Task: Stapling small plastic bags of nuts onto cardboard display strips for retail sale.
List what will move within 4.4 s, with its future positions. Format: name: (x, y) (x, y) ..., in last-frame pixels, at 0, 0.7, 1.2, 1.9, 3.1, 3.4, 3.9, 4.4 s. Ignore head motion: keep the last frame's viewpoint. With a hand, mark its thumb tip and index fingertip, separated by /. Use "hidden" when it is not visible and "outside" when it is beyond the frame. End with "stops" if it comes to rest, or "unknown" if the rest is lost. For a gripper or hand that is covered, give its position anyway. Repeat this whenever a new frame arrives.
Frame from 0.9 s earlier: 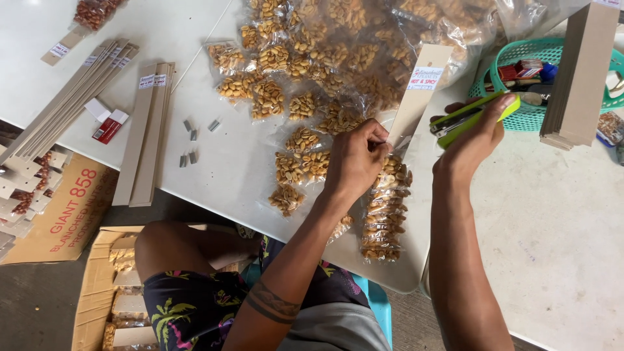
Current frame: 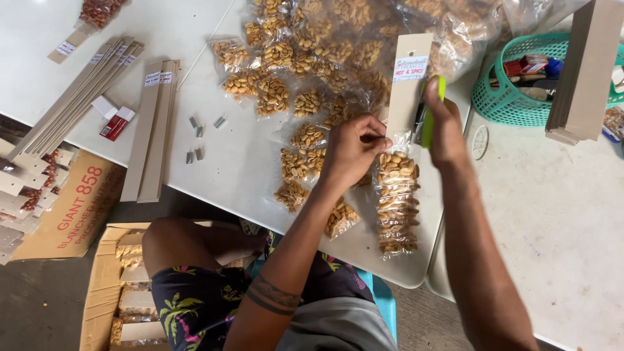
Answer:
lime green stapler: (429, 112) (425, 136) (427, 138) (427, 135) (441, 132) (437, 134) (442, 135) (443, 134)
labelled cardboard strip with nut bags: (403, 148) (396, 168) (397, 171) (397, 170) (409, 178) (406, 181) stops
small clear bag of nuts: (340, 218) (342, 208) (402, 159) (397, 162) (409, 168) (408, 169) (408, 182) (408, 182)
small clear bag of nuts: (363, 180) (363, 180) hidden hidden (360, 176) (358, 214) (412, 162) (413, 159)
left hand: (388, 144)/(386, 135) (339, 214)/(316, 174) (394, 158)/(389, 132) (390, 141)/(386, 132) (362, 203)/(346, 162) (344, 280)/(354, 236) (403, 146)/(395, 135) (399, 140)/(396, 135)
right hand: (426, 71)/(418, 92) (394, 139)/(406, 131) (416, 131)/(410, 129) (401, 135)/(408, 131) (410, 128)/(423, 124) (410, 131)/(421, 127) (417, 129)/(423, 124) (420, 120)/(428, 122)

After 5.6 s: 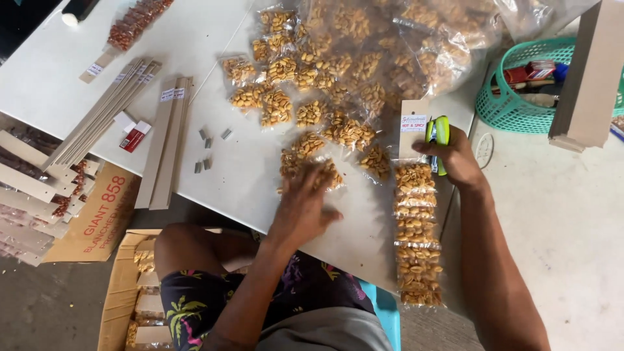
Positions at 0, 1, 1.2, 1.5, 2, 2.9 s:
lime green stapler: (439, 142) (430, 140) (428, 140) (430, 136) (457, 125) (442, 114)
labelled cardboard strip with nut bags: (416, 203) (397, 199) (397, 199) (398, 198) (397, 200) (398, 203)
small clear bag of nuts: (415, 199) (397, 195) (396, 195) (397, 196) (396, 198) (397, 202)
small clear bag of nuts: (414, 176) (397, 181) (396, 181) (397, 182) (396, 184) (398, 189)
small clear bag of nuts: (327, 176) (399, 160) (396, 162) (397, 161) (396, 162) (396, 169)
left hand: (343, 215)/(335, 173) (393, 142)/(383, 132) (393, 144)/(389, 140) (394, 144)/(389, 138) (393, 144)/(388, 139) (396, 151)/(388, 147)
right hand: (413, 149)/(418, 141) (404, 134)/(411, 130) (401, 134)/(412, 130) (402, 132)/(414, 126) (483, 98)/(458, 110) (465, 86)/(433, 97)

